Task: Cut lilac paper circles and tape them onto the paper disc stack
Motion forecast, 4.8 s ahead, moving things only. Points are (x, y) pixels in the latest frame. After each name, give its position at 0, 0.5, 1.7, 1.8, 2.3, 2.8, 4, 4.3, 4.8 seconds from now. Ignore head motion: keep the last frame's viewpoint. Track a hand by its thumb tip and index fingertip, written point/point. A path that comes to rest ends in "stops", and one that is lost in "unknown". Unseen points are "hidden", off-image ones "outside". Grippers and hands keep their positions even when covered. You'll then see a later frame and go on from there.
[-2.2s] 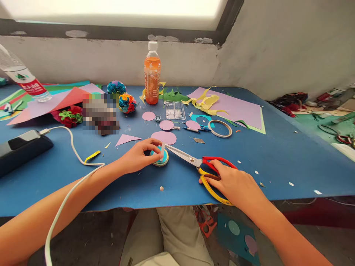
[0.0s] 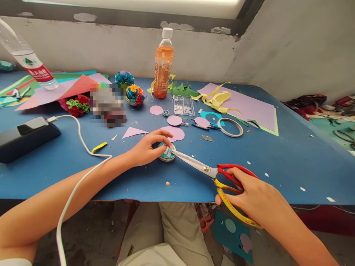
scissors with red and yellow handles: (213, 173) (211, 170) (210, 169) (210, 169) (210, 168) (210, 169) (218, 157) (221, 153) (221, 153)
strip of white double-sided tape: (170, 150) (170, 149) (171, 145) (171, 145) (170, 144) (170, 145) (163, 138) (161, 137) (159, 134)
left hand: (164, 146)/(171, 149) (164, 147)/(171, 151) (169, 154)/(172, 146) (169, 154)/(172, 146) (170, 154)/(172, 146) (171, 149)/(171, 148) (172, 146)/(163, 136) (173, 147)/(162, 133) (169, 147)/(162, 133)
right hand: (215, 189)/(226, 180) (214, 184)/(225, 176) (210, 181)/(224, 177) (212, 180)/(222, 173) (214, 179)/(223, 170) (212, 179)/(221, 170) unknown

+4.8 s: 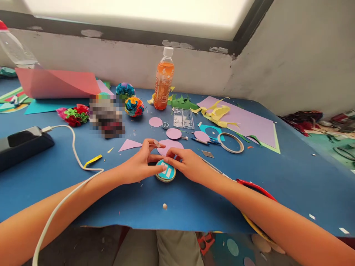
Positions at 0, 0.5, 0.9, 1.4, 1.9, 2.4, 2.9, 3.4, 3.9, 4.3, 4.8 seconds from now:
teal-topped paper disc stack: (165, 171) (163, 168) (165, 175) stops
strip of white double-sided tape: (156, 150) (154, 147) (157, 156) (157, 158) (157, 160) (156, 158) (157, 160) stops
left hand: (166, 165)/(160, 148) (170, 180)/(161, 149) (170, 188)/(169, 157) (169, 190)/(167, 160) (169, 191)/(165, 161) (170, 190)/(163, 161) (169, 189)/(166, 161) (170, 189)/(163, 163) stops
right hand: (164, 157)/(168, 164) (170, 170)/(167, 170) (175, 174)/(171, 178) (174, 177)/(173, 181) (167, 179)/(169, 180) (170, 177)/(169, 179) (170, 177)/(170, 180) (171, 178)/(170, 183) stops

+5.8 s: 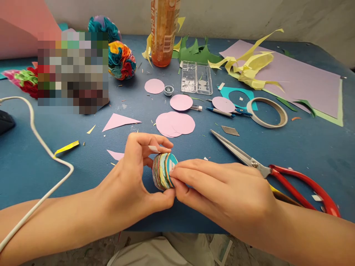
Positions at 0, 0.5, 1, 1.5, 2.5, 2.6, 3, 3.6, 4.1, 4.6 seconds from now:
teal-topped paper disc stack: (165, 171) (165, 172) (168, 172) (167, 171) (166, 162) (165, 162) (165, 167) stops
strip of white double-sided tape: (154, 149) (155, 151) (153, 151) (152, 152) (137, 138) (136, 138) (142, 151) (145, 147) stops
small white tape backing piece: hidden hidden (179, 174) (177, 176) (188, 139) stops
left hand: (169, 183)/(161, 154) (171, 184)/(163, 156) (172, 184)/(164, 157) (171, 184)/(166, 157) (173, 179)/(148, 145) (173, 179)/(148, 146) (172, 185)/(154, 156) stops
right hand: (179, 174)/(180, 183) (180, 173)/(180, 180) (178, 174)/(178, 174) (182, 169)/(180, 176) (193, 175)/(175, 178) (192, 173)/(177, 177) (183, 172)/(178, 176) (179, 168)/(176, 172) (180, 169)/(176, 174) (180, 169)/(178, 175)

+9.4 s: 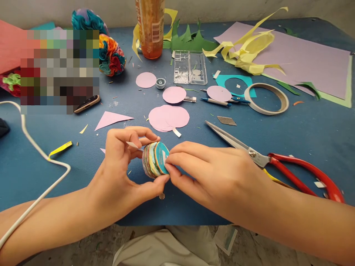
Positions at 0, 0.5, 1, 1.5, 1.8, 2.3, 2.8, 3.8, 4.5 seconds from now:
small white tape backing piece: (164, 156) (165, 157) (164, 156) (181, 131) (174, 133) stops
right hand: (174, 163)/(172, 164) (173, 163)/(173, 165) (172, 165)/(171, 167) (189, 130)/(188, 136) (179, 148)/(176, 151) (173, 162)/(174, 168) (173, 164)/(172, 170) (174, 163)/(172, 170) (172, 161)/(172, 168)

